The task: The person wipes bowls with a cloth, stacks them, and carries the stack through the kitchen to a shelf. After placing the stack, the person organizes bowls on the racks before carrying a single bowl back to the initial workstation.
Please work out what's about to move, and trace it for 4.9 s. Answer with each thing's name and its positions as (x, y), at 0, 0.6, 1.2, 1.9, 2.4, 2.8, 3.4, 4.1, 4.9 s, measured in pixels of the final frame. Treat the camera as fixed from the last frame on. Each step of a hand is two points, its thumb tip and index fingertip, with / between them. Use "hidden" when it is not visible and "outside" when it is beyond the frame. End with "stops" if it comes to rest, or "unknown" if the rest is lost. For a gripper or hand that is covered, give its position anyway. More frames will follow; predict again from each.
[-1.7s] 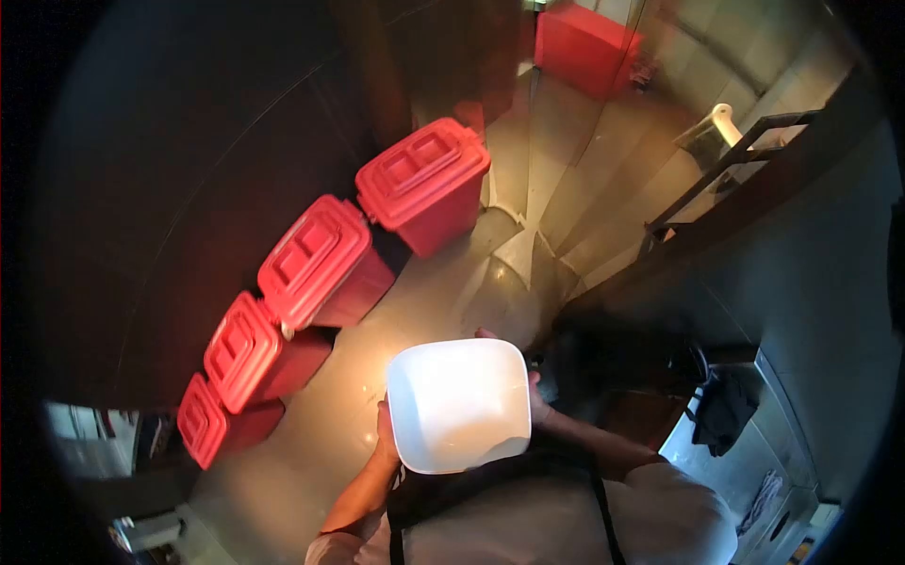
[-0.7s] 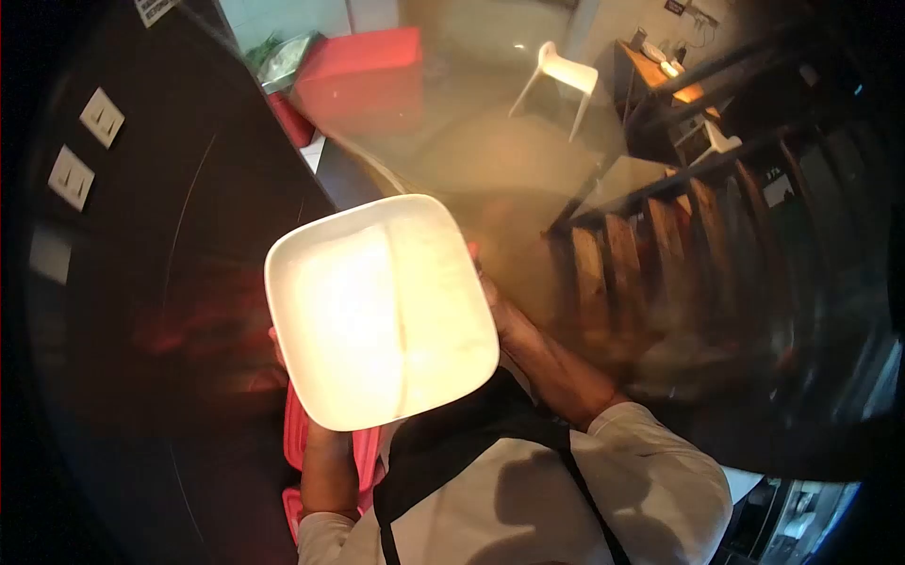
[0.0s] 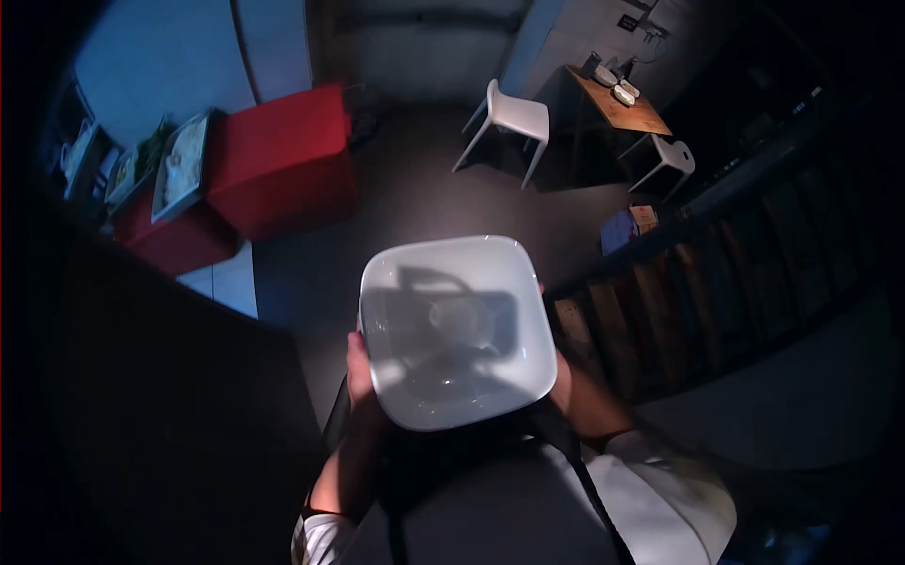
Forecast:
stack of white square bowls: (457, 332) (255, 159) (195, 107) (177, 148) (140, 184) (86, 219) (53, 267) hidden hidden
left hand: (344, 333)/(392, 305) (197, 164)/(221, 158) (151, 117)/(162, 124) (142, 181)/(162, 174) (126, 234)/(135, 226) unknown
right hand: (529, 275)/(469, 278) (298, 119)/(278, 153) (210, 96)/(210, 126) (180, 117)/(185, 145) (131, 145)/(132, 182) (81, 193)/(87, 230) (48, 249)/(55, 278) unknown

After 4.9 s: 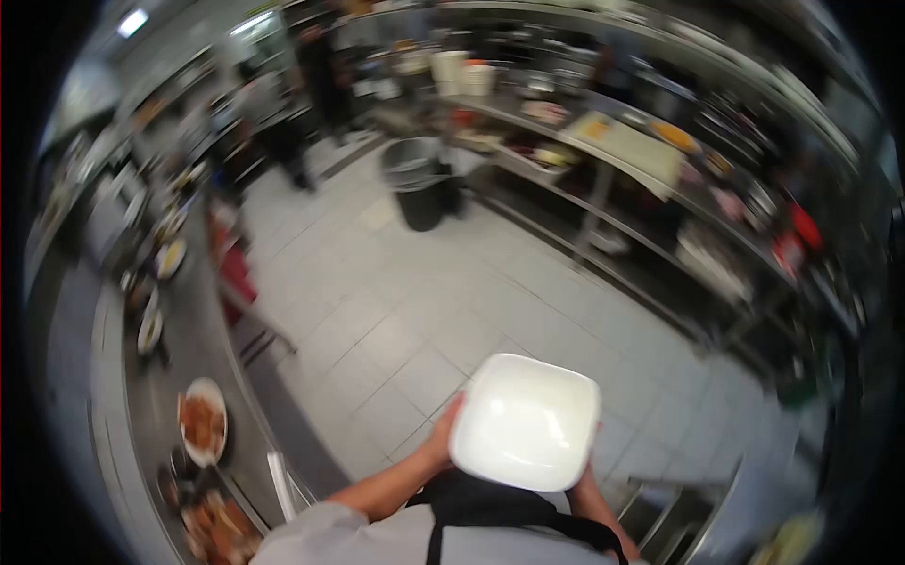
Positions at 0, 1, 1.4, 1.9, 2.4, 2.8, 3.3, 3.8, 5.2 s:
stack of white square bowls: (525, 422) (543, 162) (542, 119) (552, 107) (564, 101) (563, 79) stops
left hand: (460, 396)/(487, 395) (503, 144)/(522, 155) (510, 111)/(525, 119) (540, 108)/(548, 116) (552, 88)/(555, 88) (551, 78)/(556, 79) (547, 78)/(555, 82) (548, 82)/(556, 83) (515, 74)/(520, 77)

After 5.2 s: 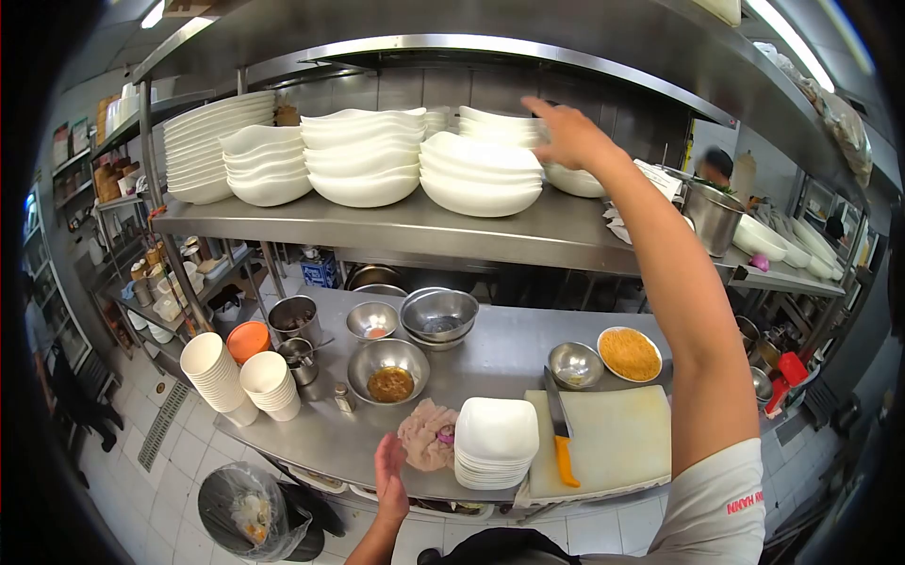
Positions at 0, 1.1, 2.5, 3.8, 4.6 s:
stack of white square bowls: (495, 442) (497, 437) (499, 431) (701, 281) (661, 212)
left hand: (393, 476)/(386, 436) (469, 437)/(464, 403) (461, 436)/(461, 400) (576, 26)/(564, 23) (601, 109)/(595, 119)
right hand: (538, 149)/(534, 111) (544, 421)/(532, 405) (539, 421)/(522, 406) (747, 100)/(676, 94) (683, 141)/(650, 151)

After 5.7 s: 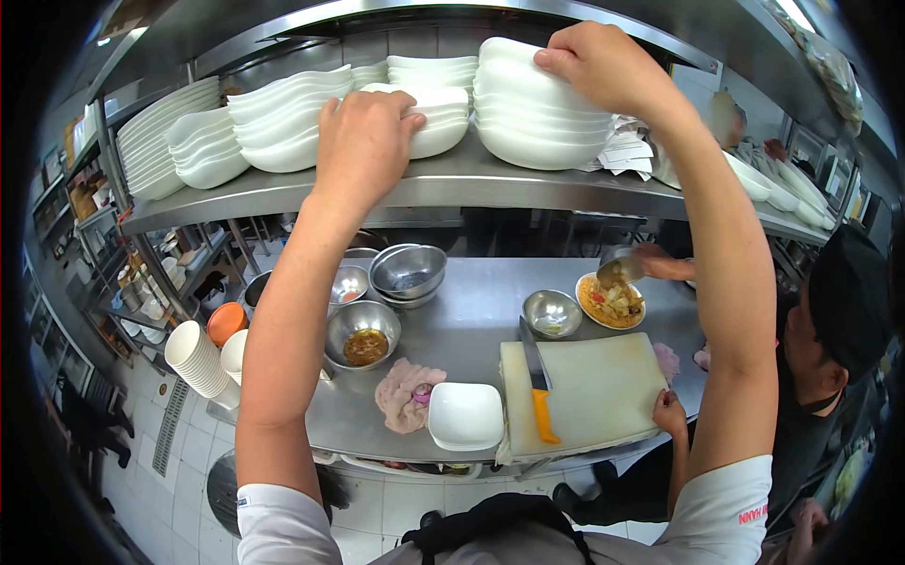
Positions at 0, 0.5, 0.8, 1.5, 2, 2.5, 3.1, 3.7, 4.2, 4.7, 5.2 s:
white square bowl: (530, 62) (524, 28) (396, 16) hidden hidden (369, 105) (369, 105) (369, 105) hidden hidden hidden
nested pair of white square bowls: (465, 415) (465, 415) (465, 415) (465, 415) (464, 411) (460, 413) (450, 384) (366, 60) (388, 70) (407, 80) (407, 80)
white square bowl: hidden hidden hidden hidden hidden hidden (444, 426) (444, 426) (444, 426) (464, 418) (443, 413)
left hand: (415, 117)/(403, 106) (391, 102)/(373, 71) (293, 76)/(271, 52) (252, 281)/(239, 247) (442, 420)/(432, 402) (429, 425)/(426, 399) (447, 450)/(420, 412) (468, 456)/(465, 443) unknown
right hand: (538, 58)/(557, 63) (534, 23)/(558, 30) (419, 6)/(449, 1) (408, 170)/(409, 152) (464, 449)/(466, 432) (462, 447)/(471, 439) (461, 433)/(462, 425) (377, 87)/(379, 56) unknown

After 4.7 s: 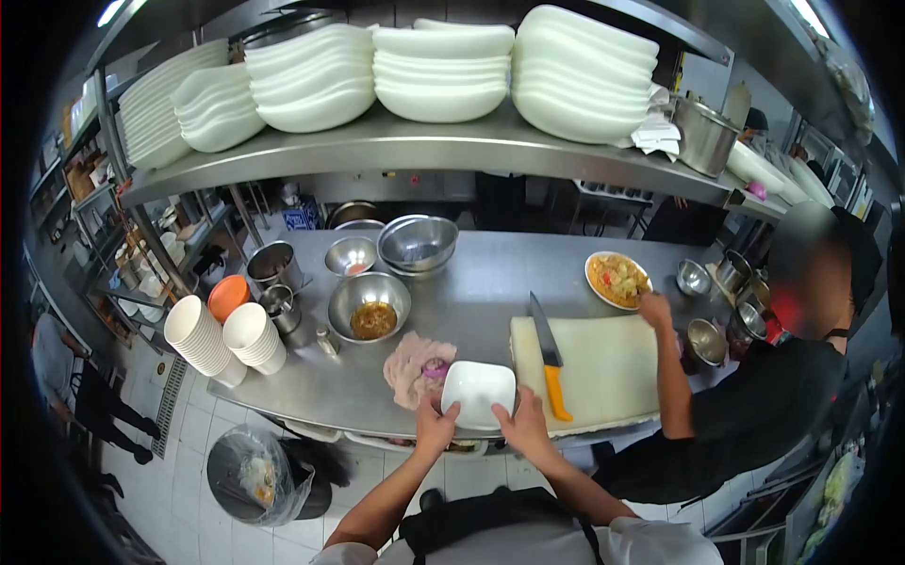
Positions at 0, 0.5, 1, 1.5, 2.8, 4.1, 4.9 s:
white square bowl: (478, 394) (460, 388) (388, 362) (262, 260) (295, 45) stops
white square bowl: hidden hidden hidden (328, 358) (133, 170) (282, 36) outside
left hand: (460, 409)/(446, 393) (422, 401)/(432, 381) (329, 371)/(367, 346) (271, 347)/(313, 325) (90, 172)/(138, 122) (143, 29)/(183, 22) outside
right hand: (495, 406)/(518, 385) (498, 400)/(501, 371) (416, 422)/(412, 406) (297, 348)/(292, 353) (168, 230)/(160, 207) (271, 35)/(301, 37) outside

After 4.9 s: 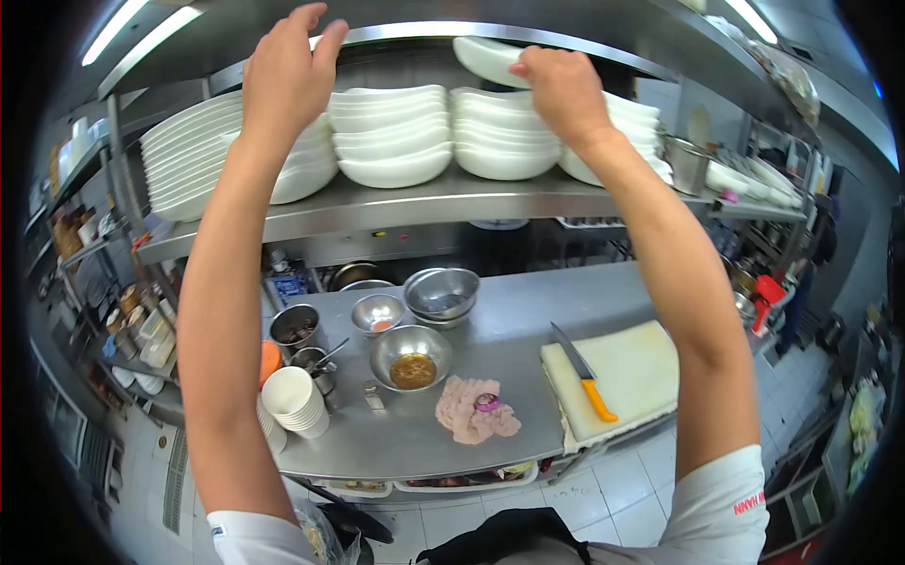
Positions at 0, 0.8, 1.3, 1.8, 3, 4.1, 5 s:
white square bowl: (498, 61) (250, 119) (252, 136) hidden (305, 122) hidden hidden
left hand: (336, 35)/(320, 17) (226, 134)/(215, 126) (246, 154)/(222, 154) (375, 532)/(378, 538) (504, 504)/(522, 513) unknown
right hand: (517, 67)/(520, 73) (257, 108)/(274, 108) (252, 140)/(260, 113) (394, 484)/(401, 452) (599, 533)/(578, 494) unknown

